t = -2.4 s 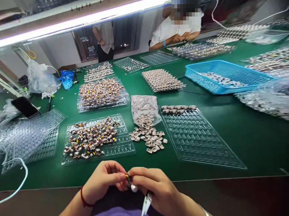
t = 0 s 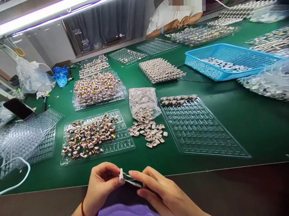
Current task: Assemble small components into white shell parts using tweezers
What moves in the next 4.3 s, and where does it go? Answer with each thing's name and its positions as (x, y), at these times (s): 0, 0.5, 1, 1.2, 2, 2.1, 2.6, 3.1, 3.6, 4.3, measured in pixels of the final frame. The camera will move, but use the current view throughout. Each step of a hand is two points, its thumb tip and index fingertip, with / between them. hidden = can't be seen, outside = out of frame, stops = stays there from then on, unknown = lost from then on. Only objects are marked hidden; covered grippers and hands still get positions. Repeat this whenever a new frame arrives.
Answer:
white-tipped tweezers: (139, 185) (136, 179) (138, 180) (146, 173) (141, 172) (151, 155) (154, 153) (150, 170) (145, 172) (147, 173)
white earbud shell with wired components: (121, 176) (124, 177) (122, 175) (128, 179) (127, 177) (125, 175) (124, 172) (125, 173) (127, 176) (127, 177)
small white shell cover: hidden hidden hidden hidden hidden hidden (143, 149) (135, 171) (131, 174) (131, 176)
left hand: (125, 181)/(120, 177) (127, 179)/(121, 177) (127, 178)/(119, 175) (131, 181)/(125, 178) (128, 179)/(125, 177) (126, 177)/(122, 174) (126, 174)/(120, 169) (128, 177)/(121, 171) (131, 180)/(124, 173) (129, 180)/(123, 174)
right hand: (143, 186)/(129, 173) (142, 183)/(129, 171) (141, 183)/(131, 171) (133, 174)/(131, 175) (131, 171)/(132, 174) (143, 154)/(140, 152) (145, 150)/(143, 151) (134, 172)/(132, 169) (128, 175)/(133, 177) (131, 178)/(130, 177)

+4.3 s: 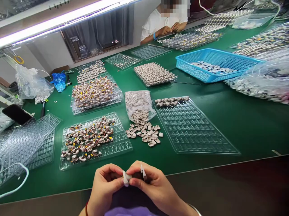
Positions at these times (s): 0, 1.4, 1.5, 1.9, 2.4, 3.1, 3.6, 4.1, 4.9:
white-tipped tweezers: (144, 174) (144, 171) (144, 171) (144, 173) (146, 176) (149, 181) (170, 132) (184, 100) (112, 113)
white earbud shell with wired components: (126, 179) (129, 174) (129, 174) (129, 175) (131, 179) (132, 182) (157, 130) hidden hidden
left hand: (128, 181)/(122, 176) (129, 182)/(126, 176) (129, 181)/(127, 177) (129, 182)/(128, 177) (129, 181)/(128, 183) (128, 178)/(130, 173) (115, 163)/(115, 154) (109, 166)/(110, 162) unknown
right hand: (129, 180)/(128, 179) (129, 177)/(129, 179) (130, 178)/(130, 179) (130, 179)/(131, 181) (129, 184)/(135, 188) (132, 177)/(126, 176) (158, 131)/(156, 130) (173, 101)/(175, 98) (106, 119)/(105, 115)

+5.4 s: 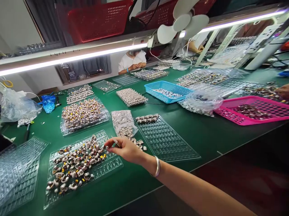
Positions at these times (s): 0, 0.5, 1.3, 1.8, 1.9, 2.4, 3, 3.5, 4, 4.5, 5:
white-tipped tweezers: (116, 143) (124, 168) (134, 181) (137, 193) (138, 193) (137, 195) (137, 198) (135, 195) (133, 180) (133, 179) (132, 176)
white earbud shell with wired components: (104, 148) (111, 173) (117, 190) (117, 191) (119, 192) (118, 192) (115, 195) (116, 199) (114, 190) (115, 183) (115, 180)
right hand: (107, 149)/(104, 147) (115, 170)/(111, 171) (118, 186)/(116, 189) (122, 189)/(120, 189) (123, 190)/(121, 190) (122, 193)/(120, 193) (121, 196)/(116, 197) (118, 198)/(119, 209) (115, 188)/(116, 195) (121, 178)/(116, 181) (119, 174)/(113, 178)

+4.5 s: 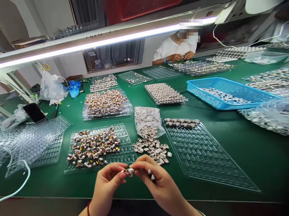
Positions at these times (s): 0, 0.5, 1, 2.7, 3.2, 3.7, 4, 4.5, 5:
white-tipped tweezers: (150, 175) (151, 173) (143, 173) hidden hidden (138, 173) (140, 172) (138, 168) (145, 177)
white earbud shell with wired components: (130, 172) (129, 170) (127, 167) hidden hidden (129, 175) (130, 174) (130, 176) (129, 179)
left hand: (126, 174)/(125, 174) (125, 170)/(127, 163) (129, 173)/(126, 167) unknown
right hand: (136, 170)/(131, 171) (135, 166)/(129, 167) (128, 174)/(127, 169) unknown

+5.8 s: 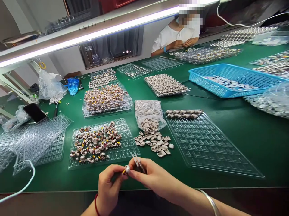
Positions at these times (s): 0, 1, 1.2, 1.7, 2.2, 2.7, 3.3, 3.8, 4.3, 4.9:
white-tipped tweezers: (140, 166) (136, 169) (139, 172) (141, 172) (145, 175) (149, 179) hidden hidden hidden (143, 186)
white earbud shell with wired components: (127, 170) (126, 171) (127, 175) (129, 175) (129, 176) (129, 176) (129, 176) (129, 176) (129, 176) (129, 180)
left hand: (126, 175)/(127, 172) (128, 177)/(128, 175) (133, 185)/(129, 175) (129, 175)/(131, 174) (125, 174)/(131, 174) (126, 174)/(131, 174) (125, 176)/(131, 175) (125, 176)/(130, 175) (125, 175)/(130, 174) (128, 181)/(128, 178)
right hand: (124, 173)/(131, 176) (128, 175)/(133, 175) (130, 176)/(127, 175) (138, 177)/(131, 170) (139, 173)/(133, 176) (139, 180)/(134, 179) (138, 183)/(133, 179) (142, 183)/(133, 176) (141, 180)/(132, 176) (142, 181)/(132, 180)

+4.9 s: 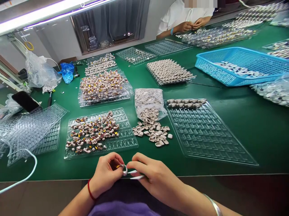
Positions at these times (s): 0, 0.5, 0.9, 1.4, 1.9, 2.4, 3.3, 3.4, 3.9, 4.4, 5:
white-tipped tweezers: (138, 175) (144, 183) (147, 184) (148, 185) (148, 185) (148, 185) (136, 172) (136, 173) (133, 170) stops
white earbud shell with wired components: (125, 170) (131, 178) (132, 180) (132, 181) (132, 183) (132, 181) (123, 168) stops
left hand: (124, 170)/(124, 168) (130, 175)/(125, 169) (130, 175)/(126, 172) (131, 179)/(125, 174) (133, 182)/(125, 169) (133, 185)/(124, 169) (127, 172)/(121, 169) (127, 172)/(121, 169) (126, 171)/(122, 168) stops
right hand: (138, 170)/(127, 170) (136, 173)/(132, 184) (138, 176)/(135, 186) (136, 177)/(133, 186) (133, 179)/(133, 188) (133, 180)/(130, 184) (140, 174)/(130, 169) stops

